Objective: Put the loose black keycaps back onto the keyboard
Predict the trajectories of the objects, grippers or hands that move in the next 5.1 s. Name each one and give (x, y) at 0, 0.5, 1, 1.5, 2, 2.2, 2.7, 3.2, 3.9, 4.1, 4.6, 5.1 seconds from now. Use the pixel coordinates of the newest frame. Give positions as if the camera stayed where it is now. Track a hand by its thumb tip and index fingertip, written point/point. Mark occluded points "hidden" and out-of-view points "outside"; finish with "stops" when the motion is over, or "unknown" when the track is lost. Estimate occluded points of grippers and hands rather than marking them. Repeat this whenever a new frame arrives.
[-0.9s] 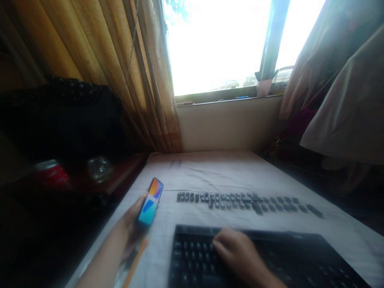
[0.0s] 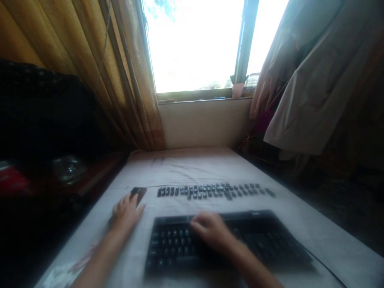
black wired keyboard: (225, 243) (221, 241) (221, 251) (219, 247) (220, 250) (222, 254) (223, 250) (218, 248) stops
small black keycap: (188, 198) (188, 198) (188, 198) (188, 198) (190, 197) (191, 198) (196, 233) (194, 240) stops
left hand: (142, 203)/(138, 197) (156, 218)/(160, 214) (152, 223)/(158, 221) (151, 227)/(155, 223) (151, 225)/(156, 224) (152, 222)/(157, 223) (153, 219)/(156, 224) (154, 227)/(158, 224) (187, 260)/(191, 244) (189, 260)/(191, 242) stops
right hand: (194, 222)/(190, 227) (219, 210)/(218, 213) (212, 215)/(211, 219) (206, 204)/(204, 207) (191, 197)/(192, 198) (191, 197)/(191, 198) (200, 233)/(198, 232) (198, 242)/(196, 242) stops

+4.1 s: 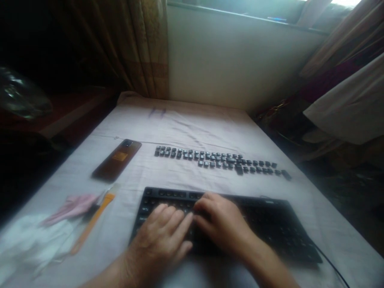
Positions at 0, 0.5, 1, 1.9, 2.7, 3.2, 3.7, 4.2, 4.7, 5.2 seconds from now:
small black keycap: (200, 164) (200, 164) (200, 164) (200, 164) (200, 164) (200, 164) (200, 164) (200, 164) (204, 205) (203, 213)
left hand: (188, 237)/(192, 217) (190, 237)/(192, 217) (190, 236)/(192, 217) (189, 235)/(192, 216) (188, 234)/(192, 217) (188, 234)/(192, 216) (188, 233)/(191, 214) (185, 232)/(192, 214) (186, 233)/(192, 215) (188, 237)/(197, 225)
right hand: (199, 216)/(195, 215) (198, 215)/(194, 214) (199, 214)/(194, 215) (198, 208)/(193, 213) (199, 205)/(196, 210) (209, 195)/(205, 200) (208, 164)/(204, 163) (201, 164)/(200, 164) (208, 209)/(206, 206) (207, 218)/(203, 215)

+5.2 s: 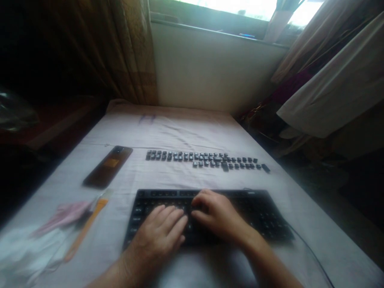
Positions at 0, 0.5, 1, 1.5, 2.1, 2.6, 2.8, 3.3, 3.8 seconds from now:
small black keycap: (195, 164) (195, 164) (195, 164) (195, 164) (195, 164) (195, 164) (195, 164) (196, 164) (202, 200)
left hand: (179, 231)/(187, 220) (191, 244)/(190, 214) (191, 242)/(190, 214) (191, 241)/(190, 215) (191, 239)/(190, 215) (172, 213)/(177, 201) (166, 206)/(170, 195) (166, 206)/(169, 196) (175, 218)/(179, 202)
right hand: (197, 213)/(193, 210) (195, 211)/(192, 209) (194, 206)/(191, 209) (194, 206)/(191, 210) (196, 199)/(192, 202) (203, 170)/(199, 170) (200, 165)/(198, 163) (196, 165)/(195, 164) (204, 203)/(200, 200)

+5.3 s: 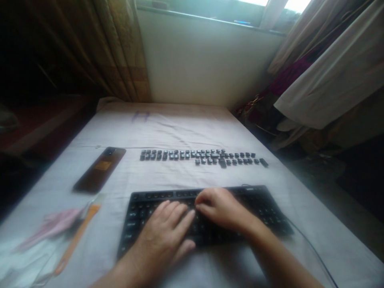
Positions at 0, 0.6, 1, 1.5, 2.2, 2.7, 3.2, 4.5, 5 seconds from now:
black wired keyboard: (205, 219) (205, 219) (205, 219) (208, 222) (200, 216) (187, 215) (184, 208) stops
small black keycap: (197, 162) (197, 162) (197, 162) (197, 162) (197, 162) (197, 162) (198, 161) (182, 200) (180, 199)
left hand: (194, 238)/(195, 214) (194, 237)/(194, 215) (195, 238)/(195, 215) (194, 238)/(195, 214) (185, 235)/(187, 210) (175, 227)/(181, 204) (181, 232)/(184, 221) (180, 228)/(182, 212) (181, 230)/(182, 212)
right hand: (200, 207)/(194, 210) (200, 205)/(195, 209) (201, 207)/(194, 210) (208, 194)/(204, 198) (245, 179)/(240, 176) (228, 171)/(223, 169) (201, 163)/(197, 159) (187, 201)/(182, 199) (187, 201)/(179, 199)

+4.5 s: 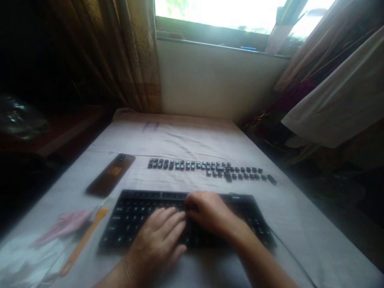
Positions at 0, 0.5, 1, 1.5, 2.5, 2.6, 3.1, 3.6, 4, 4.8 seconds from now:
small black keycap: (209, 174) (209, 174) (209, 174) (209, 174) (209, 174) (209, 174) (209, 174) (209, 174) (209, 174) (201, 186)
left hand: (183, 240)/(186, 224) (183, 242)/(185, 223) (182, 240)/(185, 222) (182, 240)/(185, 217) (184, 239)/(185, 216) (184, 240)/(185, 216) (182, 239)/(185, 217) (167, 219)/(171, 208) stops
right hand: (191, 212)/(186, 210) (191, 212)/(183, 210) (189, 212)/(183, 214) (189, 208)/(182, 212) (188, 207)/(188, 211) (188, 208)/(189, 211) (190, 204)/(192, 212) (220, 178)/(219, 184) (214, 173)/(210, 170) (204, 190)/(202, 187)

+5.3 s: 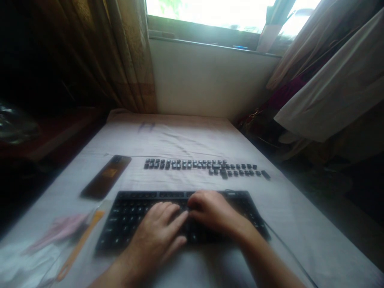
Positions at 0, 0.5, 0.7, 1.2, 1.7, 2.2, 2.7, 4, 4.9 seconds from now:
right hand: (193, 213)/(188, 211) (194, 212)/(187, 211) (193, 212)/(188, 211) (191, 210)/(189, 212) (191, 212)/(187, 212) (191, 206)/(188, 208) (190, 207)/(188, 209) (219, 171)/(216, 172) (211, 175)/(209, 172)

